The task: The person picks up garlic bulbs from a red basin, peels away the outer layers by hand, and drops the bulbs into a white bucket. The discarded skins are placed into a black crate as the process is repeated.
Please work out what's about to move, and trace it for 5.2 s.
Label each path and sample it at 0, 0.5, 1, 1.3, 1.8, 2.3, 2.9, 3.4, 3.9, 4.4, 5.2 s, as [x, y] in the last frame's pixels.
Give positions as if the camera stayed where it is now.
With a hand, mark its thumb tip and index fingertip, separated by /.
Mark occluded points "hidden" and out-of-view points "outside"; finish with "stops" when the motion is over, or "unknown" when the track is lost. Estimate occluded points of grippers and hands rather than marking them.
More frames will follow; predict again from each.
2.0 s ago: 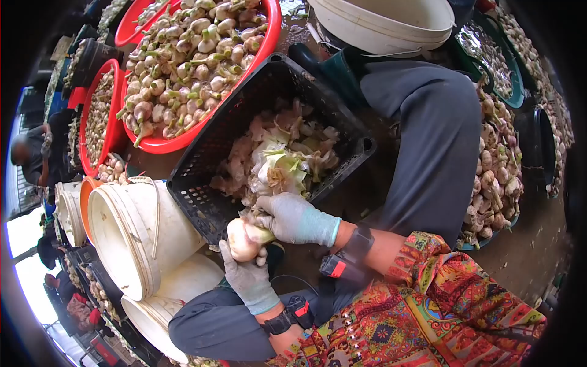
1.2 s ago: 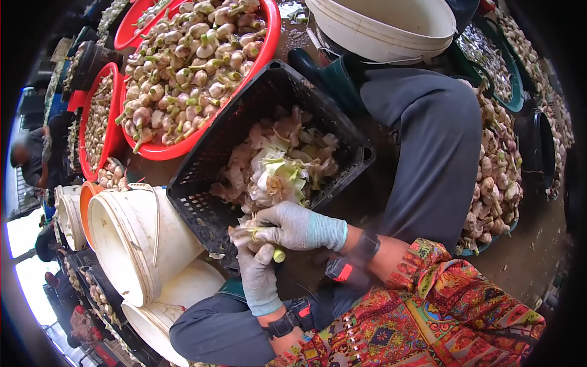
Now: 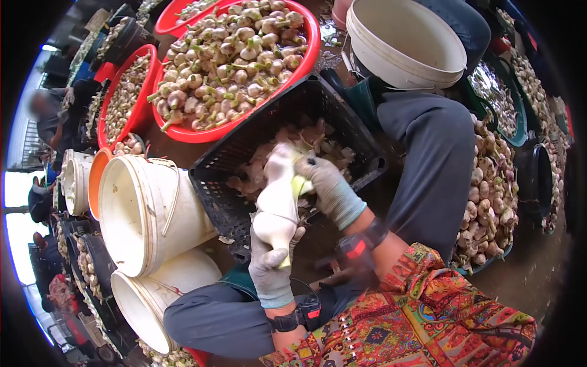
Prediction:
garlic bulb with green stem: [274, 227] [246, 227] [261, 222] [260, 223] [261, 213] [190, 247] hidden hidden hidden hidden hidden
garlic bulb with green stem: hidden hidden hidden hidden hidden hidden hidden hidden [239, 140] [254, 225] [263, 225]
small dark knife: hidden [276, 215] [291, 196] [305, 178] [324, 152] hidden hidden hidden hidden hidden hidden
left hand: [280, 254]/[265, 209] [243, 241]/[246, 220] [264, 240]/[259, 212] [266, 238]/[259, 214] [253, 231]/[259, 219] [197, 272]/[203, 249] [216, 72]/[218, 71] [256, 62]/[251, 50] [221, 141]/[238, 134] [234, 231]/[250, 219] [262, 224]/[260, 211]
right hand: [296, 160]/[291, 164] [268, 228]/[270, 213] [280, 206]/[280, 203] [275, 214]/[277, 204] [310, 160]/[304, 163] [292, 177]/[292, 181] [294, 186]/[297, 183] [291, 158]/[291, 165] [286, 169]/[284, 146] [272, 218]/[263, 220] [274, 227]/[266, 217]

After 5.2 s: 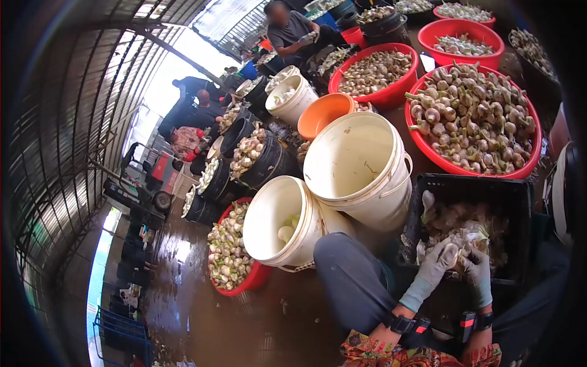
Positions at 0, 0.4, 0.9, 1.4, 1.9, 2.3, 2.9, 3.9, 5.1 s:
garlic bulb with green stem: [451, 251] [447, 254] [448, 245] [461, 246] [453, 251] [453, 250] [319, 206] hidden hidden
left hand: [452, 250]/[451, 242] [455, 254]/[453, 249] [437, 246]/[443, 229] [453, 248]/[454, 237] [448, 255]/[450, 250] [444, 254]/[453, 256] [311, 205]/[323, 191] [500, 166]/[493, 149] [496, 159]/[496, 161]
right hand: [460, 257]/[458, 248] [464, 248]/[462, 243] [474, 247]/[480, 238] [469, 251]/[472, 250] [485, 237]/[488, 235] [480, 235]/[475, 234] [467, 249]/[472, 246] [481, 235]/[481, 237] [494, 229]/[490, 227]

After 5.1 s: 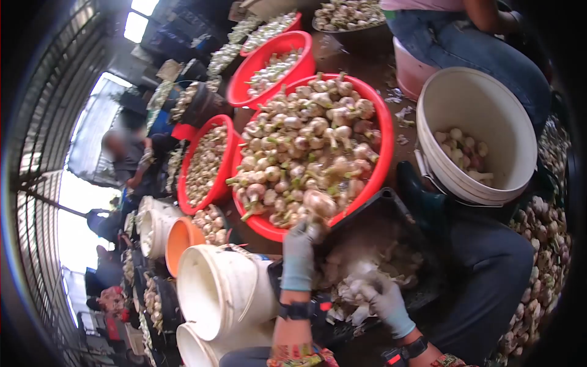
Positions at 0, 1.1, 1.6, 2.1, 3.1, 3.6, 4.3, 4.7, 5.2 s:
garlic bulb with green stem: [318, 206] [318, 332] [330, 335] [329, 327] [330, 326] [328, 329] [327, 335] [331, 331] [333, 336]
small dark knife: hidden hidden hidden hidden [355, 312] [357, 312] [361, 312] [369, 302] [360, 305]
left hand: [317, 221]/[322, 218] [305, 328]/[316, 321] [331, 330]/[328, 320] [322, 329]/[330, 323] [322, 333]/[323, 320] [324, 332]/[323, 324] [319, 342]/[321, 326] [307, 334]/[326, 319] [324, 343]/[329, 323]
right hand: [362, 285]/[360, 279] [329, 335]/[328, 337] [337, 347]/[341, 341] [340, 322]/[347, 319] [346, 323]/[347, 316] [342, 322]/[348, 317] [344, 319]/[347, 313] [357, 309]/[365, 300] [345, 314]/[349, 309]

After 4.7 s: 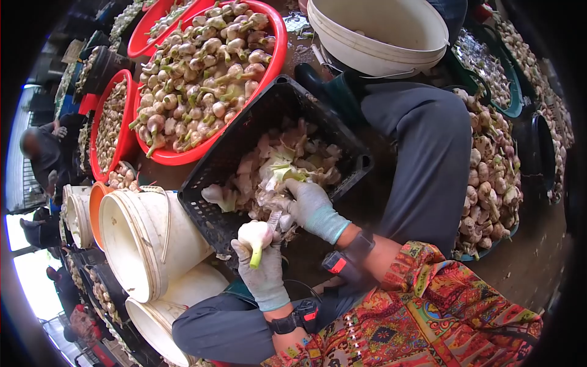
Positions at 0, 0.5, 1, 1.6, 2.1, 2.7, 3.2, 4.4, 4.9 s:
garlic bulb with green stem: [256, 236] [260, 242] [213, 271] hidden hidden hidden hidden hidden hidden
garlic bulb with green stem: hidden hidden hidden hidden hidden [183, 109] [243, 250] [261, 249] [250, 238]
left hand: [229, 245]/[245, 224] [251, 251]/[252, 230] [199, 284]/[199, 261] [172, 113]/[175, 107] [236, 102]/[238, 89] [178, 110]/[185, 100] [221, 251]/[237, 257] [238, 245]/[251, 239] [250, 247]/[249, 228]
right hand: [276, 203]/[284, 193] [263, 209]/[267, 205] [271, 209]/[277, 207] [266, 207]/[268, 200] [265, 177]/[264, 177] [271, 184]/[265, 180] [268, 256]/[251, 237] [270, 237]/[270, 231] [262, 231]/[253, 219]

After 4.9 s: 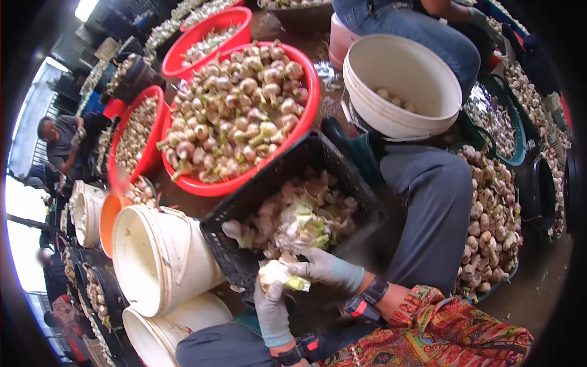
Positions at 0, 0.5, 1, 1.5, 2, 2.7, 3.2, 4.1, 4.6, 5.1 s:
garlic bulb with green stem: [275, 274] [267, 276] [267, 277] [263, 272] [257, 285] [273, 270] [270, 271] hidden hidden hidden
garlic bulb with green stem: hidden hidden hidden hidden hidden hidden hidden hidden [267, 131] [257, 228]
small dark knife: hidden hidden [294, 264] hidden hidden hidden [313, 220] hidden hidden hidden
left hand: [275, 282]/[273, 265] [271, 279]/[267, 266] [269, 285]/[258, 270] [257, 283]/[254, 267] [240, 295]/[248, 274] [259, 282]/[263, 266] [272, 285]/[271, 272] [150, 207]/[153, 194] [271, 141]/[258, 135] [240, 230]/[255, 218]
right hand: [289, 269]/[279, 258] [294, 248]/[299, 242] [280, 276]/[280, 272] [284, 266]/[285, 262] [304, 241]/[305, 235] [288, 264]/[290, 257] [303, 230]/[306, 223] [289, 250]/[290, 242] [298, 232]/[296, 228] [296, 249]/[290, 228]

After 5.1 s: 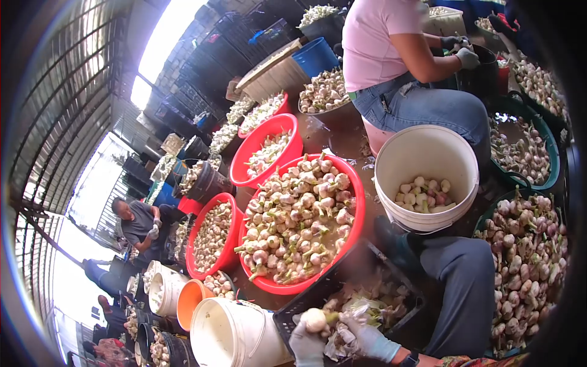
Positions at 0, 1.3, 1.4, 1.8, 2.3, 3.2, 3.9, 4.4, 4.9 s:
garlic bulb with green stem: [314, 320] [331, 361] [330, 358] [331, 355] [320, 365] [327, 349] [342, 361] [317, 361] [324, 354]
left hand: [301, 322]/[313, 314] [317, 362]/[325, 355] [320, 361]/[325, 354] [327, 360]/[329, 351] outside/[315, 356] [322, 359]/[324, 348] outside/[340, 357] outside/[313, 353] [315, 358]/[318, 348]
right hand: [341, 334]/[339, 320] [341, 354]/[341, 348] [339, 353]/[338, 345] [336, 349]/[340, 342] [362, 320]/[366, 315] [326, 359]/[326, 348] [346, 327]/[352, 324] [347, 338]/[350, 329] [335, 354]/[341, 348]

